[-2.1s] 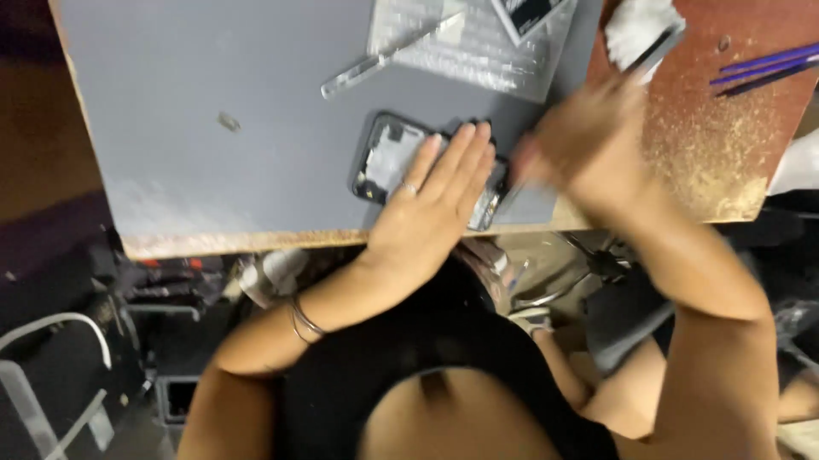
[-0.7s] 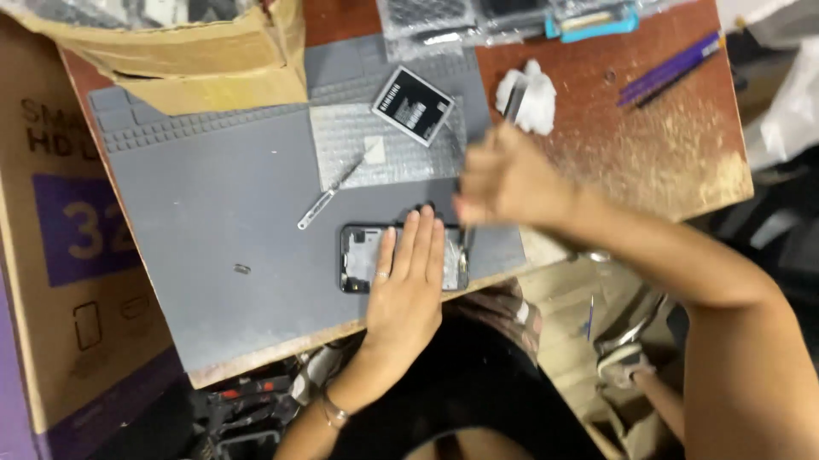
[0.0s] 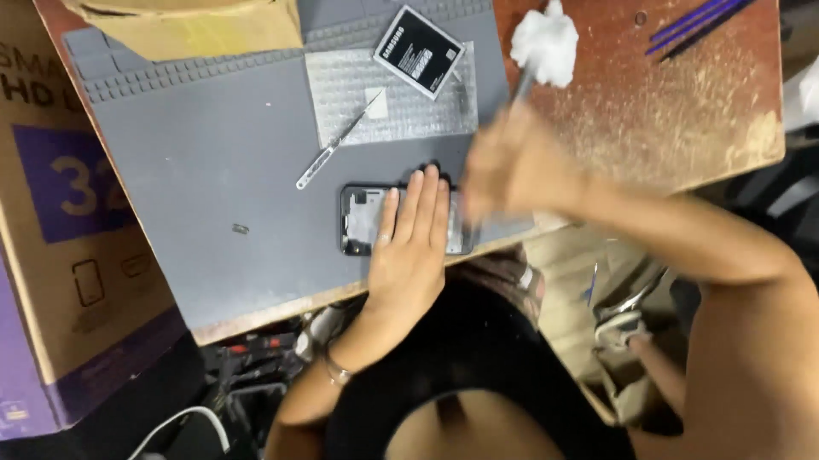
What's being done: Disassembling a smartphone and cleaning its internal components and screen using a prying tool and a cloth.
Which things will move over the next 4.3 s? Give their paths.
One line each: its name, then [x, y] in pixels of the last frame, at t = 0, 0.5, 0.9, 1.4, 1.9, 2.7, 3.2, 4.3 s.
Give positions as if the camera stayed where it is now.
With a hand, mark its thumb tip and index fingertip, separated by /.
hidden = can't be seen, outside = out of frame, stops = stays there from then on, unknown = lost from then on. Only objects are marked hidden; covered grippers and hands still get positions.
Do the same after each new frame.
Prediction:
black cleaning brush: [502, 147] [486, 209] [508, 168] [496, 178] [496, 174] [578, 92] [500, 137] [358, 124]
left hand: [433, 257]/[446, 191] [427, 256]/[443, 190] [426, 246]/[442, 191] [428, 238]/[445, 189] [432, 251]/[445, 191] [425, 252]/[440, 193] [474, 299]/[480, 261] [471, 286]/[469, 266]
right hand: [457, 201]/[489, 194] [450, 250]/[481, 240] [461, 189]/[491, 203] [462, 193]/[487, 191] [453, 218]/[491, 212] [506, 102]/[530, 113] [450, 156]/[492, 173] [318, 186]/[365, 182]

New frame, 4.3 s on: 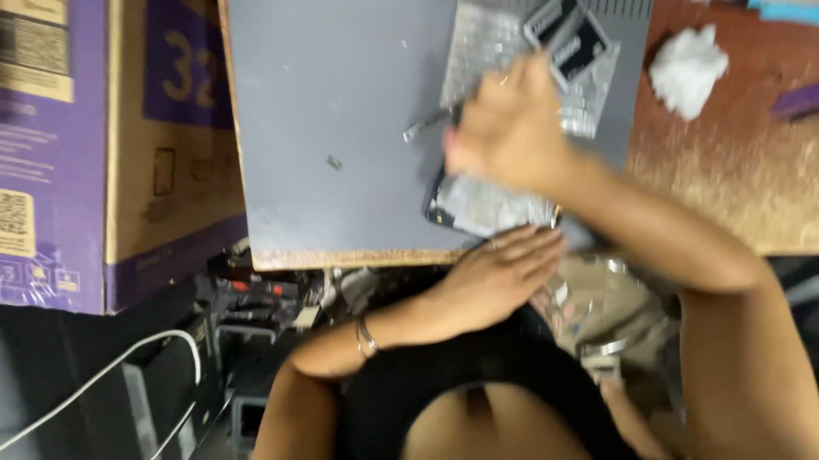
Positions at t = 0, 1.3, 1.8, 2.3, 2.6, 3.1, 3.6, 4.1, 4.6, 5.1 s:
black smartphone frame: [493, 204] [533, 195] [537, 210] [553, 215] [550, 214] [542, 205] [515, 201] [498, 194] [511, 173] [507, 180]
black cleaning brush: [505, 79] [636, 203] [650, 164] [673, 185] [676, 195] [664, 182] [637, 193] [658, 191] [516, 203] [563, 205]
left hand: [553, 275]/[557, 256] [486, 212]/[493, 173] [483, 212]/[494, 181] [458, 213]/[483, 203] [448, 212]/[473, 205] [448, 201]/[473, 178] [460, 196]/[474, 177] [408, 179]/[446, 175] [431, 212]/[458, 193] [432, 213]/[459, 190]
right hand: [439, 131]/[483, 142] [584, 210]/[598, 207] [615, 193]/[611, 197] [632, 209]/[623, 205] [627, 216]/[624, 207] [626, 205]/[616, 205] [607, 216]/[596, 229] [653, 206]/[629, 178] [499, 213]/[514, 204] [559, 206]/[555, 203]

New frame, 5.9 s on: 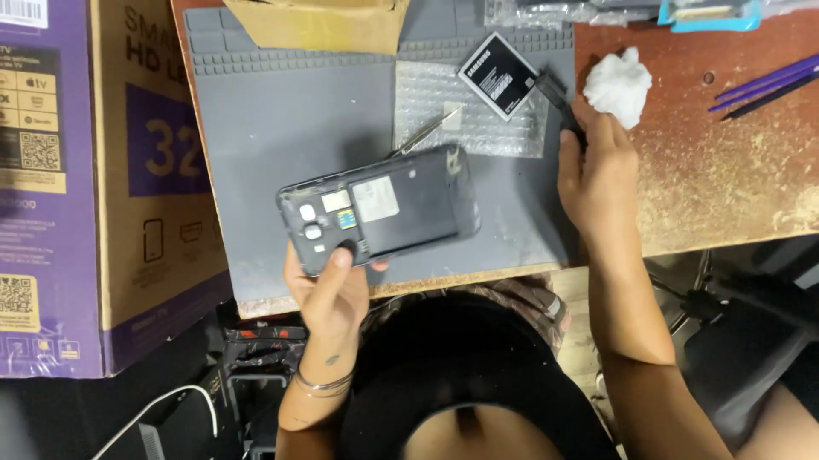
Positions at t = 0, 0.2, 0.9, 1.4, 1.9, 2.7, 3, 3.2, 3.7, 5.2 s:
black smartphone frame: [379, 210] [329, 240] [347, 228] [373, 229] [384, 180] [384, 180] [384, 180] [384, 180] [384, 180] [391, 183]
black cleaning brush: [573, 121] [573, 92] [597, 94] [591, 87] stops
Samsung battery: [499, 77] [499, 77] [499, 77] [508, 70] [517, 164] [462, 219] [453, 220] [447, 221] hidden [483, 239]
white cleaning cloth: [618, 87] [618, 87] [618, 87] [618, 87] [618, 87] [485, 202] [449, 206] [491, 198] [446, 280] [549, 69]
left hand: [343, 248]/[315, 212] [297, 244]/[289, 187] [292, 226]/[340, 180] [305, 214]/[371, 183] [405, 266]/[329, 185] [398, 188]/[473, 157] [419, 198]/[470, 166] [404, 200]/[444, 179] [425, 256]/[455, 184] [389, 193]/[338, 111]
right hand: [575, 128]/[582, 110] [572, 107]/[578, 79] [564, 78]/[581, 46] [491, 97]/[524, 55] [533, 190]/[521, 184] [540, 182]/[540, 163] [476, 226]/[472, 226] [506, 201]/[505, 194] [457, 276]/[449, 238] [491, 246]/[501, 224]

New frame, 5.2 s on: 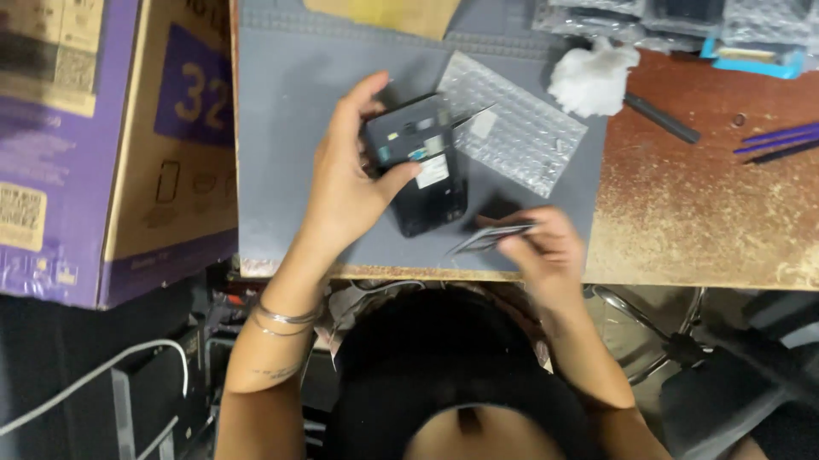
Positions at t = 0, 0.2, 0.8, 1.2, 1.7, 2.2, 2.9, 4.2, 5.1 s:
black smartphone frame: [418, 161] [430, 158] [443, 152] [449, 151] [439, 145] [428, 145] [435, 148] [410, 193] [348, 184]
Samsung battery: [494, 236] [525, 213] [449, 180] [452, 193] [451, 162] [439, 188] [432, 179] hidden hidden
white cleaning cloth: [592, 79] [592, 79] [592, 79] [592, 79] [592, 79] [592, 79] [592, 79] [449, 305] [514, 19]
left hand: [414, 171]/[381, 79] [411, 147]/[387, 97] [416, 152]/[412, 113] [411, 157]/[411, 129] [407, 159]/[409, 137] [395, 150]/[395, 123] [411, 168]/[368, 134] [354, 195]/[449, 141] [299, 194]/[368, 137]
right hand: [502, 243]/[516, 222] [541, 218]/[559, 207] [450, 184]/[486, 136] [461, 199]/[503, 165] [434, 183]/[439, 155] [447, 224]/[432, 206] [442, 195]/[484, 139] [486, 303]/[453, 289] [646, 125]/[665, 99]

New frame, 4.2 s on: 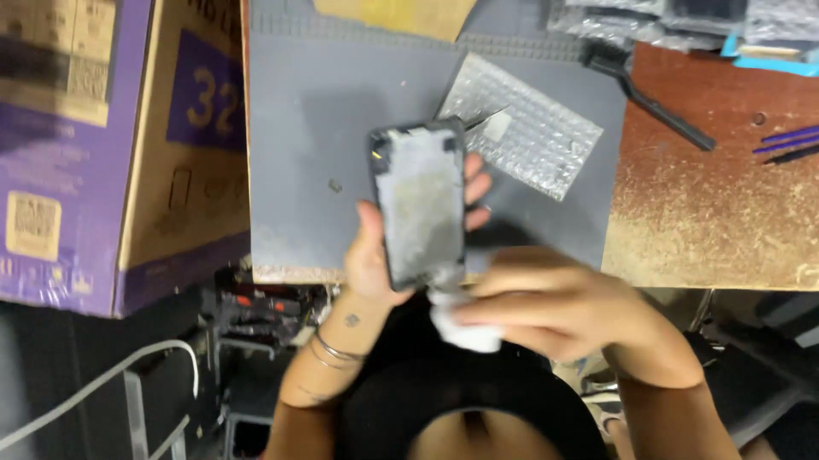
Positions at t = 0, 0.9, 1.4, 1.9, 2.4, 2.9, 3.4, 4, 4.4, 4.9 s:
black smartphone frame: [420, 203] [357, 194] [351, 193] [323, 193] [204, 215] [282, 218] [441, 276] [706, 192] [657, 217] [688, 220]
black cleaning brush: [648, 102] [641, 98] [671, 86] [612, 87] stops
white cleaning cloth: [463, 319] [465, 88] stops
bubble wrap pouch: [520, 125] [520, 125] [520, 125] [520, 125] [616, 95] [471, 171] [443, 346] [448, 281] [443, 297] [455, 302]
left hand: [364, 208]/[458, 148] [308, 208]/[375, 145] [302, 212]/[366, 147] [265, 212]/[328, 143] [194, 219]/[182, 190] [266, 227]/[268, 175] [431, 288]/[429, 255] [451, 272]/[419, 200] [461, 287]/[415, 209] [464, 291]/[421, 210]
right hand: [501, 317]/[466, 302] [658, 125]/[678, 98] [694, 106]/[697, 97] [558, 155]/[591, 131] [688, 140]/[687, 166] [521, 206]/[533, 200] [482, 263]/[485, 169] outside [811, 226]/outside outside

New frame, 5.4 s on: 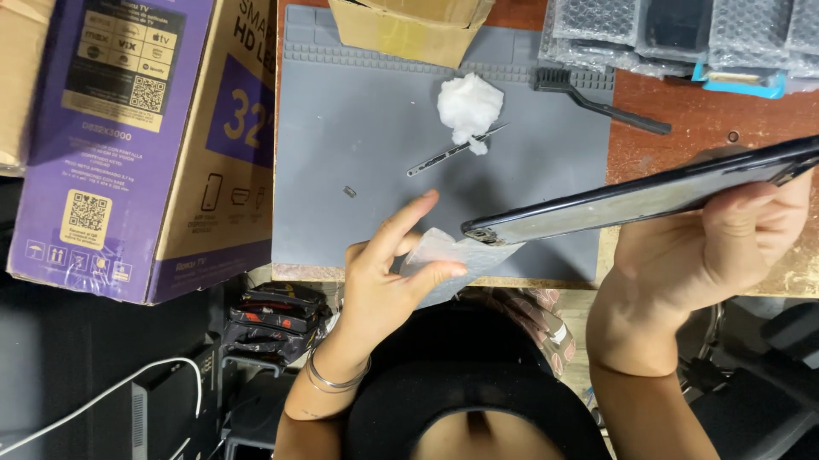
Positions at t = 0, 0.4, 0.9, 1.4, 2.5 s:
black smartphone frame: [644, 198] [619, 201] [527, 227] [425, 272] [365, 284]
bubble wrap pouch: [453, 263] [452, 259] [457, 263] [421, 280] [361, 291]
left hand: [466, 269]/[430, 196] [460, 271]/[430, 208] [457, 271]/[453, 237] [439, 262]/[431, 226] [361, 270]/[362, 277]
right hand: [753, 189]/[778, 117] [729, 197]/[734, 188] [593, 214]/[636, 188] [449, 279]/[445, 244] [367, 186]/[380, 181]

